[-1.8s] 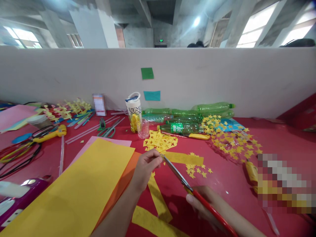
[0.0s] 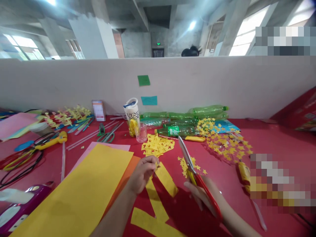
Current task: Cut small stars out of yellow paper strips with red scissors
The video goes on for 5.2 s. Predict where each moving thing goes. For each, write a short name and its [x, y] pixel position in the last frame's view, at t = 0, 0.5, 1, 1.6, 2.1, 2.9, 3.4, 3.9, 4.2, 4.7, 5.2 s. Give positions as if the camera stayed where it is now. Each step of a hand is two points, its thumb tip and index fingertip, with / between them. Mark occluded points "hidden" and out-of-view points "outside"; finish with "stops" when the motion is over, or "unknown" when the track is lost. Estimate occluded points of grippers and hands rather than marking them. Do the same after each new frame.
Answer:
red-handled scissors: [196, 175] [200, 173] [210, 163] [193, 170] [188, 185] stops
yellow paper strip: [166, 179] [193, 192] [198, 176] [167, 166] [157, 168] [156, 164] [155, 168] [154, 167] [154, 168] [155, 165] [155, 165]
left hand: [156, 166]/[153, 169] [180, 167]/[180, 172] [185, 169]/[186, 172] [169, 155]/[167, 159] [158, 157]/[158, 160] [160, 155]/[161, 160] [162, 157]/[163, 162] [162, 157]/[162, 163] [161, 157]/[162, 163] [160, 156]/[159, 162] [160, 155]/[159, 161]
right hand: [183, 180]/[193, 190] [190, 181]/[200, 184] [198, 165]/[205, 172] [183, 174]/[195, 182] [180, 189]/[193, 197] [181, 190]/[197, 195] [182, 192]/[194, 200] unknown

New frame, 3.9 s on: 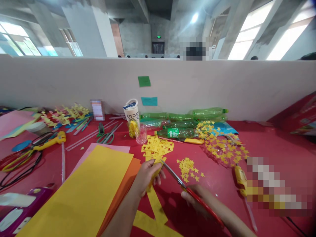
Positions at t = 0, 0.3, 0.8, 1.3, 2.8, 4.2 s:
yellow paper strip: [155, 172] [154, 174] [155, 170] [155, 170] [152, 172] [164, 175]

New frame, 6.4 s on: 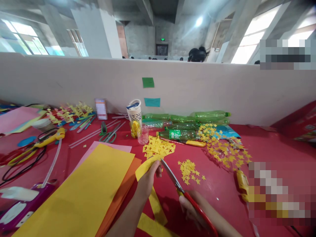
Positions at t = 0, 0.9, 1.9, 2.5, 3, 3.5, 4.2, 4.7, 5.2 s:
yellow paper strip: [147, 166] [147, 165] [145, 162] [148, 172] [148, 173] [147, 171] [151, 150] [156, 149] [160, 149]
left hand: [157, 160]/[160, 173] [159, 161]/[162, 170] [158, 162]/[159, 172] [162, 162]/[161, 176] [163, 163]/[163, 174] [162, 163]/[162, 174] [157, 160]/[157, 168] stops

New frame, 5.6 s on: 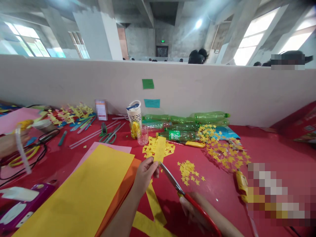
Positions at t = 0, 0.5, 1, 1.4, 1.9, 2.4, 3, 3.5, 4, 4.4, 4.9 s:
yellow paper strip: [160, 149] [160, 150] [157, 150] [148, 157] [150, 156] [153, 153] [160, 149] [167, 154] [168, 154] [169, 155] [170, 162]
left hand: [158, 162]/[157, 169] [158, 161]/[157, 168] [158, 162]/[158, 169] [161, 164]/[161, 175] [161, 165]/[162, 175] [160, 164]/[160, 172] [159, 162]/[159, 167] [159, 162]/[158, 168] [160, 163]/[158, 169] [160, 163]/[158, 169] [158, 164]/[155, 171]
right hand: [179, 195]/[188, 214] [178, 196]/[188, 214] [178, 196]/[187, 213] [179, 197]/[185, 212] [177, 194]/[186, 215] [177, 205]/[174, 203] [176, 202]/[174, 202] [179, 198]/[188, 213] [179, 197]/[188, 214] [178, 195]/[188, 213] [177, 200]/[190, 214]

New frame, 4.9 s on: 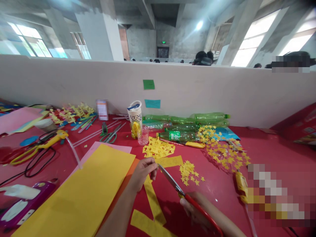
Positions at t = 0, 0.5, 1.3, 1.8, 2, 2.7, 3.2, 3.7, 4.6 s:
yellow paper strip: [169, 162] [168, 161] [167, 152] [167, 152] [167, 152] [172, 159] [171, 170] [171, 176] [170, 178]

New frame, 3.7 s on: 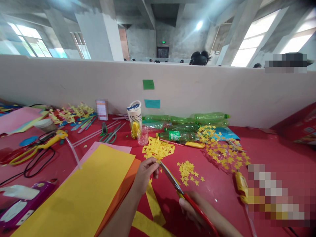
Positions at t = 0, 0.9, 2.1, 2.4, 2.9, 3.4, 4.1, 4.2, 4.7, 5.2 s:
red-handled scissors: [183, 194] [184, 194] [183, 193] [183, 194] [182, 194] [182, 195] [203, 174] [202, 176] [217, 169] [208, 173]
yellow paper strip: [170, 176] [169, 178] [171, 173] [173, 166] [174, 165] [174, 167] [182, 189] [187, 193] [201, 179] [195, 182]
small yellow paper star: hidden hidden hidden hidden hidden hidden [174, 176] [179, 178] [184, 175] hidden
left hand: [159, 163]/[159, 167] [159, 165]/[157, 170] [159, 164]/[158, 171] [159, 164]/[160, 172] [160, 163]/[161, 172] [159, 164]/[161, 172] [174, 178]/[171, 185] [178, 179]/[175, 186] [185, 176]/[186, 180] [193, 179]/[191, 182]
right hand: [178, 197]/[185, 211] [178, 197]/[190, 214] [179, 196]/[188, 212] [179, 197]/[186, 213] [177, 196]/[184, 214] [173, 197]/[185, 214] [190, 178]/[191, 182] [189, 180]/[190, 182] [201, 172]/[203, 173] [195, 175]/[196, 179]

